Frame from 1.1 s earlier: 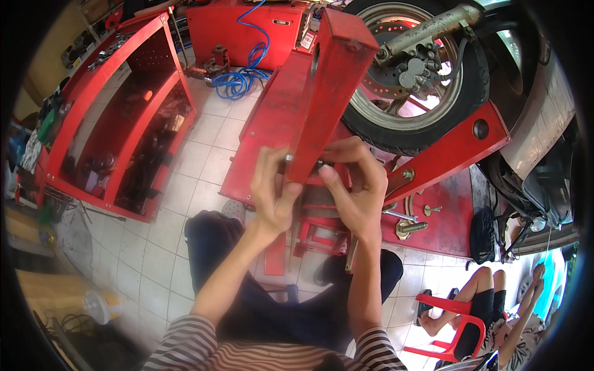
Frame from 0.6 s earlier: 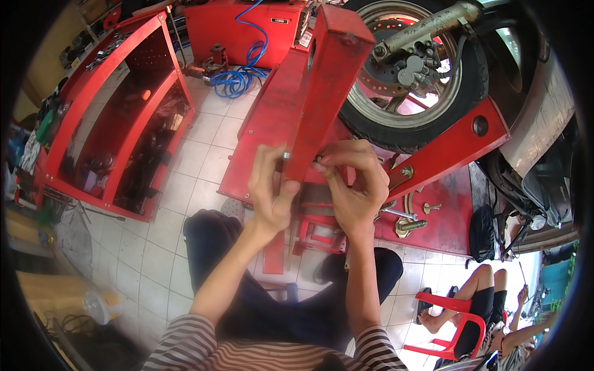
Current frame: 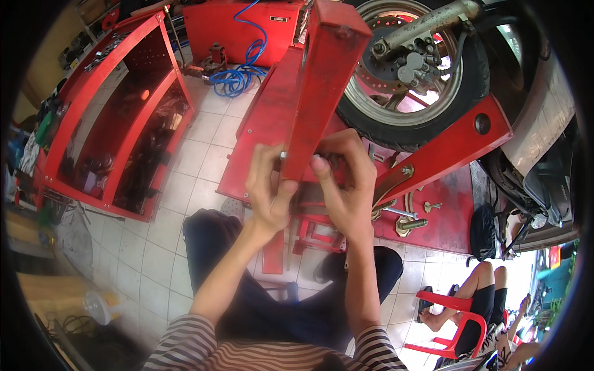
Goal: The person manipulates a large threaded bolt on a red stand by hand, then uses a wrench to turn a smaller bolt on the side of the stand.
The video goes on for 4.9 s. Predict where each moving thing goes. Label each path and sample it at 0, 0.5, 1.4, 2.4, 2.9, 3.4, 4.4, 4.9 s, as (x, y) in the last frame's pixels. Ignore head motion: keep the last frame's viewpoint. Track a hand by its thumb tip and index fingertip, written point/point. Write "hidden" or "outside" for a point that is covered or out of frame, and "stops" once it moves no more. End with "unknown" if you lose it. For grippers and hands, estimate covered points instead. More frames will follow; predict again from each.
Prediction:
small metal nut: (317, 159) (317, 159) (319, 157) (295, 153) hidden hidden (314, 157) (315, 154)
left hand: (298, 181)/(288, 143) (299, 182)/(288, 144) (298, 183)/(286, 143) (269, 179)/(275, 143) (284, 186)/(281, 154) (294, 184)/(285, 150) stops
right hand: (311, 158)/(319, 152) (312, 164)/(322, 155) (314, 163)/(330, 142) (399, 221)/(408, 205) (424, 202)/(427, 200) (325, 171)/(329, 151) (322, 161)/(324, 141) (315, 162)/(321, 144)

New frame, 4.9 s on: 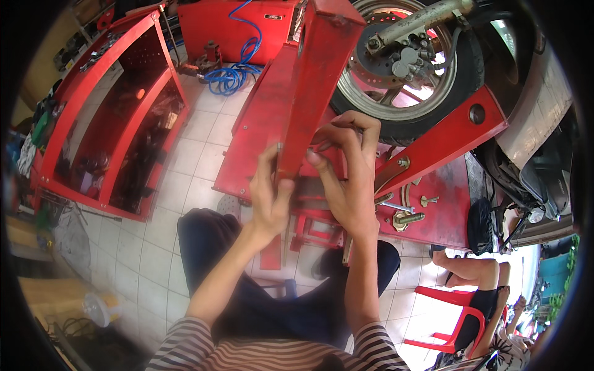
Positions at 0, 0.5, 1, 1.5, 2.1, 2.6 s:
small metal nut: (310, 147) hidden hidden hidden (295, 148) hidden
left hand: (288, 179)/(280, 143) (288, 180)/(280, 144) (289, 179)/(281, 146) (285, 179)/(278, 143) (277, 176)/(280, 141) (268, 163)/(272, 140)
right hand: (310, 155)/(316, 137) (308, 155)/(314, 134) (318, 154)/(321, 135) (328, 185)/(328, 166) (400, 229)/(397, 220) (405, 204)/(407, 199)

